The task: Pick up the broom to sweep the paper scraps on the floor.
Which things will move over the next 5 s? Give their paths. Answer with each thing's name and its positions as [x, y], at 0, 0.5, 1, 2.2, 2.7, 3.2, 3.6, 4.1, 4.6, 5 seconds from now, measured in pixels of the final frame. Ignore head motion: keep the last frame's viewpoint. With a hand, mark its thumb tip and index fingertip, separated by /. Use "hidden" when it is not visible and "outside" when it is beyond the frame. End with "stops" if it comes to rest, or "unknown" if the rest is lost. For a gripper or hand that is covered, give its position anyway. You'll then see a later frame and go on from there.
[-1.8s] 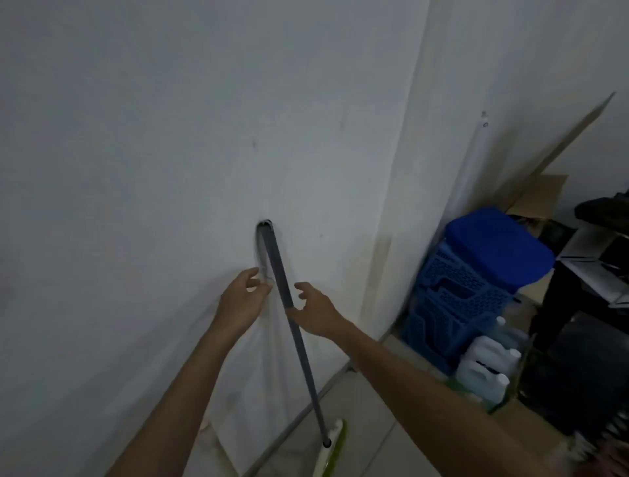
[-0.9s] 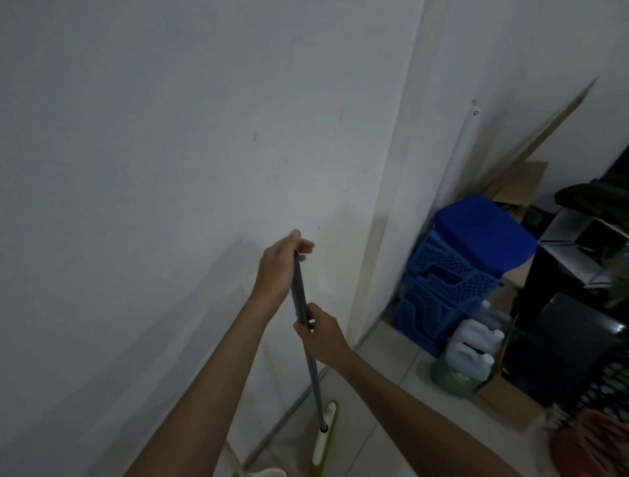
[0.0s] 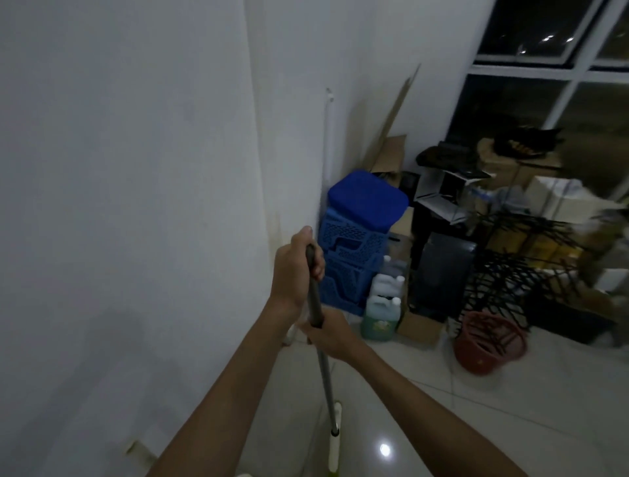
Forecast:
broom with grey handle and green bristles: [322, 354] [500, 413] outside outside outside outside outside outside outside outside
left hand: [310, 228]/[321, 263] [491, 264]/[510, 298] outside unknown
right hand: [299, 321]/[310, 333] [461, 359]/[474, 374] outside outside outside outside outside outside outside outside

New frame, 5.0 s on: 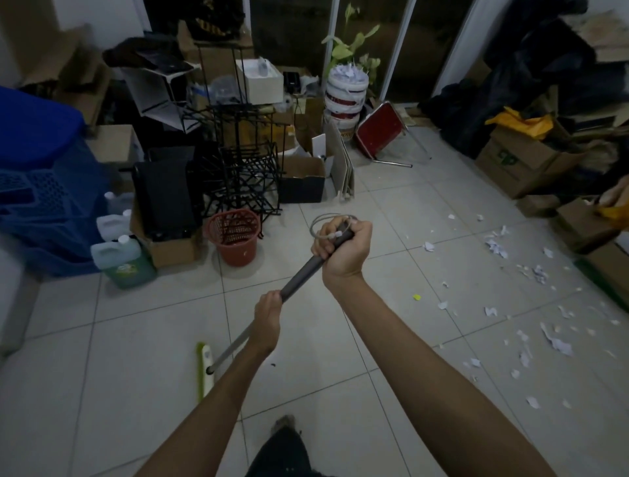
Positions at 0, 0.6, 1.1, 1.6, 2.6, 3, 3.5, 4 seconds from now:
broom with grey handle and green bristles: [263, 317] [305, 273] [395, 267] [496, 288] [551, 273] [532, 269] outside outside
white paper scraps: [475, 363] [475, 363] [475, 363] [475, 363] [475, 363] [475, 363] [475, 363] outside
left hand: [275, 296]/[285, 303] [318, 263]/[327, 268] [401, 261]/[411, 262] [499, 282]/[507, 285] [536, 266]/[533, 271] [518, 269]/[518, 271] [606, 296]/[603, 297] outside
right hand: [344, 221]/[330, 234] [385, 195]/[377, 208] [501, 191]/[490, 208] outside outside outside outside outside

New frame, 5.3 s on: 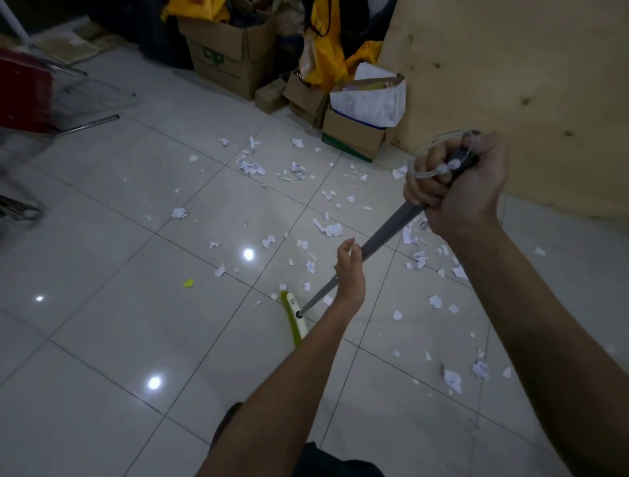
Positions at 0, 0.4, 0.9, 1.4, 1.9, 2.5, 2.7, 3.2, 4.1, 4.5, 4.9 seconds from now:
broom with grey handle and green bristles: [346, 270] [312, 246] [228, 234] [282, 236] [401, 229] [440, 237] [439, 240] [433, 218] [204, 203] [116, 180] [108, 151]
white paper scraps: [324, 300] [309, 311] [288, 275] [288, 275] [367, 268] [394, 276] [386, 272] [383, 259] [326, 289] stops
left hand: [356, 243]/[358, 241] [320, 227]/[325, 229] [248, 221]/[264, 222] [300, 228]/[311, 229] [405, 217]/[412, 216] [425, 217]/[438, 220] [421, 224]/[434, 226] [415, 207]/[419, 204] [224, 192]/[241, 192] [142, 173]/[164, 176] [128, 145]/[152, 159]
right hand: [459, 134]/[445, 171] [427, 57]/[406, 107] [312, 138]/[293, 150] [381, 156]/[366, 175] [522, 139]/[512, 158] [570, 106]/[570, 135] [544, 121]/[545, 146] [520, 105]/[526, 123] [257, 55]/[237, 79] [149, 50]/[128, 64] [144, 52]/[124, 58]

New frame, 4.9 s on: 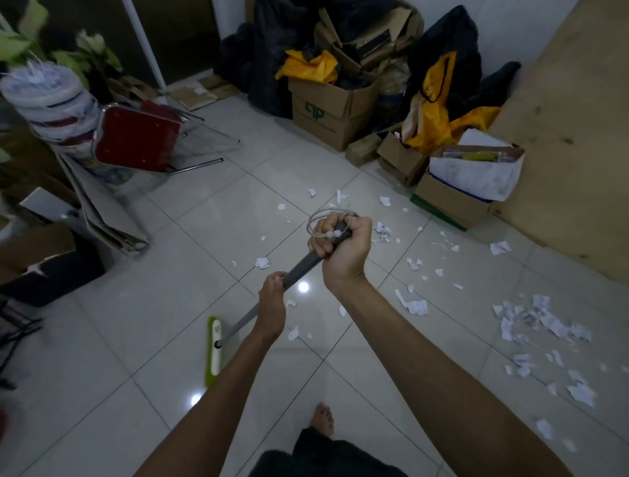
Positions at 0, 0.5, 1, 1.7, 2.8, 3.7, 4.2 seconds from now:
broom with grey handle and green bristles: [269, 299] [300, 280] [301, 279] [304, 284] [402, 247] [237, 173] [235, 172]
left hand: [278, 275]/[291, 279] [309, 268]/[322, 272] [311, 266]/[323, 272] [320, 272]/[329, 272] [407, 241]/[423, 243] [262, 178]/[272, 181] [256, 179]/[268, 185]
right hand: [342, 218]/[325, 230] [400, 194]/[378, 177] [374, 196]/[368, 218] [398, 208]/[381, 224] [491, 135]/[486, 159] [297, 97]/[285, 107] [280, 119]/[274, 126]

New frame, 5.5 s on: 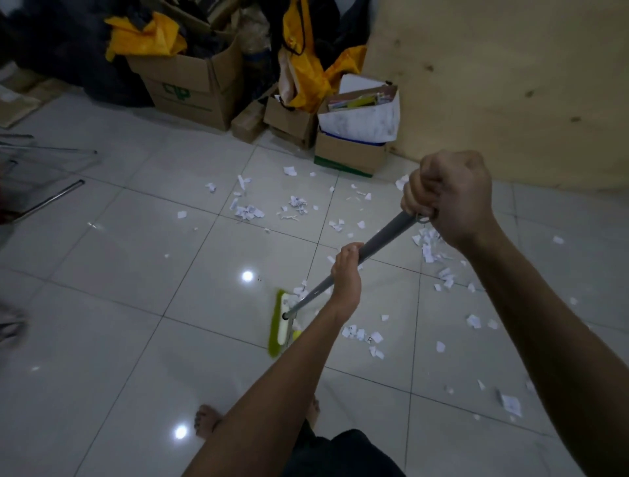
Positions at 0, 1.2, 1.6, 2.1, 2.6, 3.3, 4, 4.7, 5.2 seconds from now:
broom with grey handle and green bristles: [342, 269] [195, 190] [96, 151] [77, 138] [106, 137] [202, 126] [276, 120] [211, 75] [75, 41]
yellow paper scrap: [297, 334] [328, 337] stops
left hand: [355, 249]/[365, 245] [220, 181]/[237, 179] [128, 153]/[142, 154] [102, 142]/[123, 146] [134, 143]/[148, 144] [233, 143]/[240, 138] [302, 129]/[312, 132] [244, 97]/[257, 101] [121, 60]/[134, 63]
right hand: [418, 170]/[443, 188] [200, 27]/[213, 47] [89, 34]/[83, 44] [80, 55]/[82, 69] [132, 57]/[119, 67] [232, 18]/[238, 48] [288, 1]/[283, 21] outside outside

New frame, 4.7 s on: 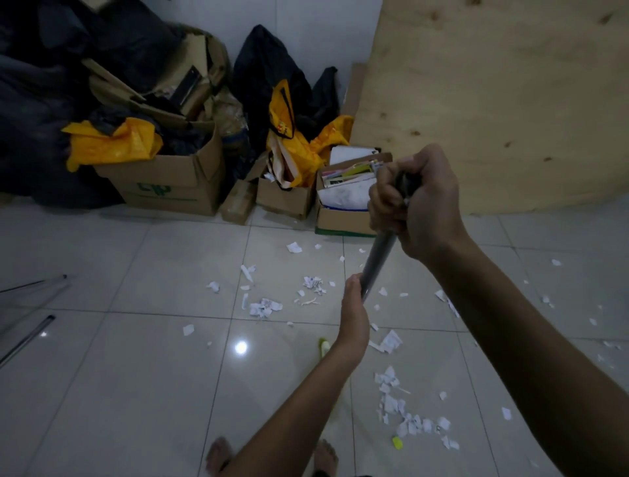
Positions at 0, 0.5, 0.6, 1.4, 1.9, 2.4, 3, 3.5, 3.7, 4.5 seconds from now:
broom with grey handle and green bristles: [359, 297] [148, 276] [110, 276] [142, 288] [263, 283] [377, 285] [441, 290] [364, 239] [301, 211] [193, 204]
left hand: [357, 277]/[369, 276] [181, 254]/[198, 254] [150, 255]/[168, 253] [179, 279]/[191, 275] [280, 277]/[287, 271] [382, 274]/[383, 276] [437, 276]/[446, 277] [365, 233]/[378, 238] [312, 209]/[322, 214] [209, 208]/[222, 212]
right hand: [397, 164]/[400, 201] [155, 147]/[148, 181] [106, 154]/[106, 186] [168, 223]/[183, 249] [320, 211]/[322, 233] [461, 208]/[465, 228] [533, 193]/[534, 215] [439, 119]/[434, 144] [365, 91]/[362, 119] [222, 158]/[218, 167]

